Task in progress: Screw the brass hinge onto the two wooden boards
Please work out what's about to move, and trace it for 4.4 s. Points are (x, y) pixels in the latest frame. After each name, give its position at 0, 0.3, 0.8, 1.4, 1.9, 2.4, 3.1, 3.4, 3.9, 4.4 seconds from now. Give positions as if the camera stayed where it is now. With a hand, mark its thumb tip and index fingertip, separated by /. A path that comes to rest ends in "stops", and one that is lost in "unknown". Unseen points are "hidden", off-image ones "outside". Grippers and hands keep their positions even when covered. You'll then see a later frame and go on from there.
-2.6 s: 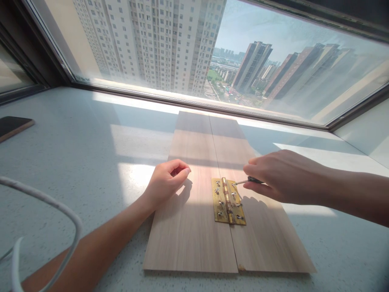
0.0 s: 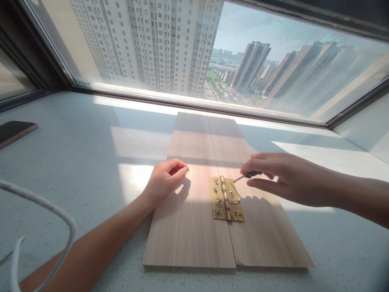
small black-handled screwdriver: (248, 175) (247, 175) (255, 171) (249, 171) (255, 182) (253, 170) (250, 174) stops
right hand: (249, 178)/(243, 180) (248, 162)/(253, 172) (269, 165)/(263, 163) (257, 167)/(251, 163) (262, 164)/(254, 163) (263, 164)/(259, 160) (255, 171)/(257, 168) (259, 169)/(258, 164) (261, 176)/(254, 165) (253, 173)/(255, 163)

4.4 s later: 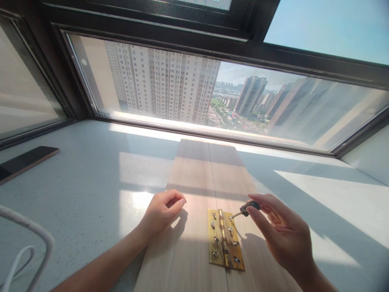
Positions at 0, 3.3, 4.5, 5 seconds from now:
small black-handled screwdriver: (245, 210) (249, 216) (245, 203) (239, 201)
left hand: (183, 200)/(182, 208) (211, 276)/(224, 258) (247, 212)/(249, 192) (247, 212)/(238, 207)
right hand: (248, 210)/(249, 199) (259, 216)/(244, 213) (254, 206)/(246, 194) (237, 219)/(242, 220)

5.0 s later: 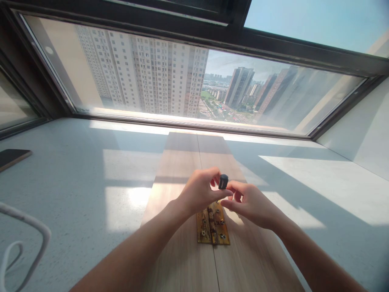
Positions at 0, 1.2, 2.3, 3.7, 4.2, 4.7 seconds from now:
small black-handled screwdriver: (223, 183) (203, 160) (211, 184) hidden (226, 195) (224, 200)
small metal screw: hidden (218, 202) (221, 182) hidden hidden (223, 184)
left hand: (230, 193)/(222, 189) (218, 161)/(200, 171) (215, 193)/(215, 191) (233, 217)/(220, 209) (227, 213)/(218, 216) (229, 209)/(224, 217)
right hand: (222, 201)/(227, 201) (218, 194)/(230, 204) (227, 183)/(225, 183) (218, 198)/(236, 213) (223, 199)/(236, 216) (221, 201)/(238, 214)

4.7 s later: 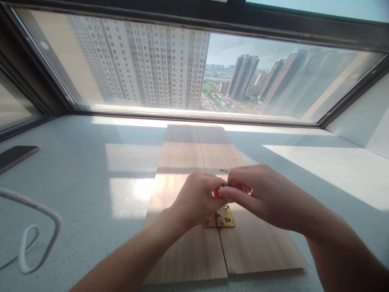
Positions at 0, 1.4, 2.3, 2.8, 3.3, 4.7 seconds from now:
small black-handled screwdriver: (225, 187) (218, 186) (225, 183) (228, 179) (221, 179) (226, 184)
left hand: (230, 195)/(226, 203) (225, 188)/(223, 194) (234, 195)/(224, 183) (231, 191)/(226, 177) (230, 194)/(224, 185) (220, 196)/(214, 200)
right hand: (222, 187)/(239, 199) (219, 184)/(234, 190) (237, 184)/(236, 190) (223, 178)/(229, 184) (218, 183)/(221, 180) (230, 186)/(232, 190)

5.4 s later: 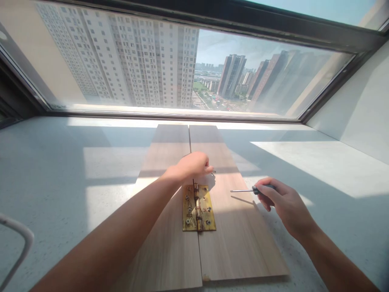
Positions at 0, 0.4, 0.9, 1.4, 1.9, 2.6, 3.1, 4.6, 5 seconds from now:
small black-handled screwdriver: (253, 191) (253, 187) (241, 186) (240, 187) (244, 197) (228, 196) (222, 198) (220, 206) (214, 207)
small metal screw: (211, 172) (206, 182) stops
left hand: (212, 171)/(202, 173) (177, 168)/(175, 167) (153, 200)/(154, 179) (156, 194)/(156, 182) (156, 196)/(156, 185) (155, 197)/(157, 186) (155, 197)/(157, 186) (153, 202)/(156, 190) (153, 202)/(157, 190)
right hand: (257, 183)/(258, 190) (259, 181)/(257, 188) (249, 181)/(246, 184) (247, 182)/(244, 185) (244, 187)/(244, 194) (223, 193)/(228, 201) (218, 197)/(219, 200) (220, 207)/(239, 218) (221, 200)/(235, 211)

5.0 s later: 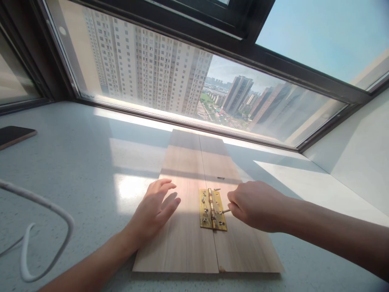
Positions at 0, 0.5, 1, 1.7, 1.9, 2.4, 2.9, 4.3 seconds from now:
small black-handled screwdriver: (229, 210) (226, 211) (226, 210) (222, 211) (223, 210) (223, 210) (238, 204) (238, 203)
small metal screw: (221, 213) (221, 213) (220, 213) (220, 212) (220, 213) (220, 213) hidden (229, 213)
left hand: (177, 197)/(176, 188) (177, 198)/(176, 188) (177, 199)/(177, 189) (176, 201)/(177, 190) (177, 200)/(177, 189) (177, 198)/(179, 187) (250, 212)/(250, 188) (252, 190)/(246, 200)
right hand: (236, 205)/(246, 215) (243, 202)/(245, 213) (234, 206)/(239, 210) (237, 210)/(239, 220) (236, 211)/(237, 220) (218, 198)/(226, 205) (239, 166)/(225, 166) (269, 185)/(258, 190)

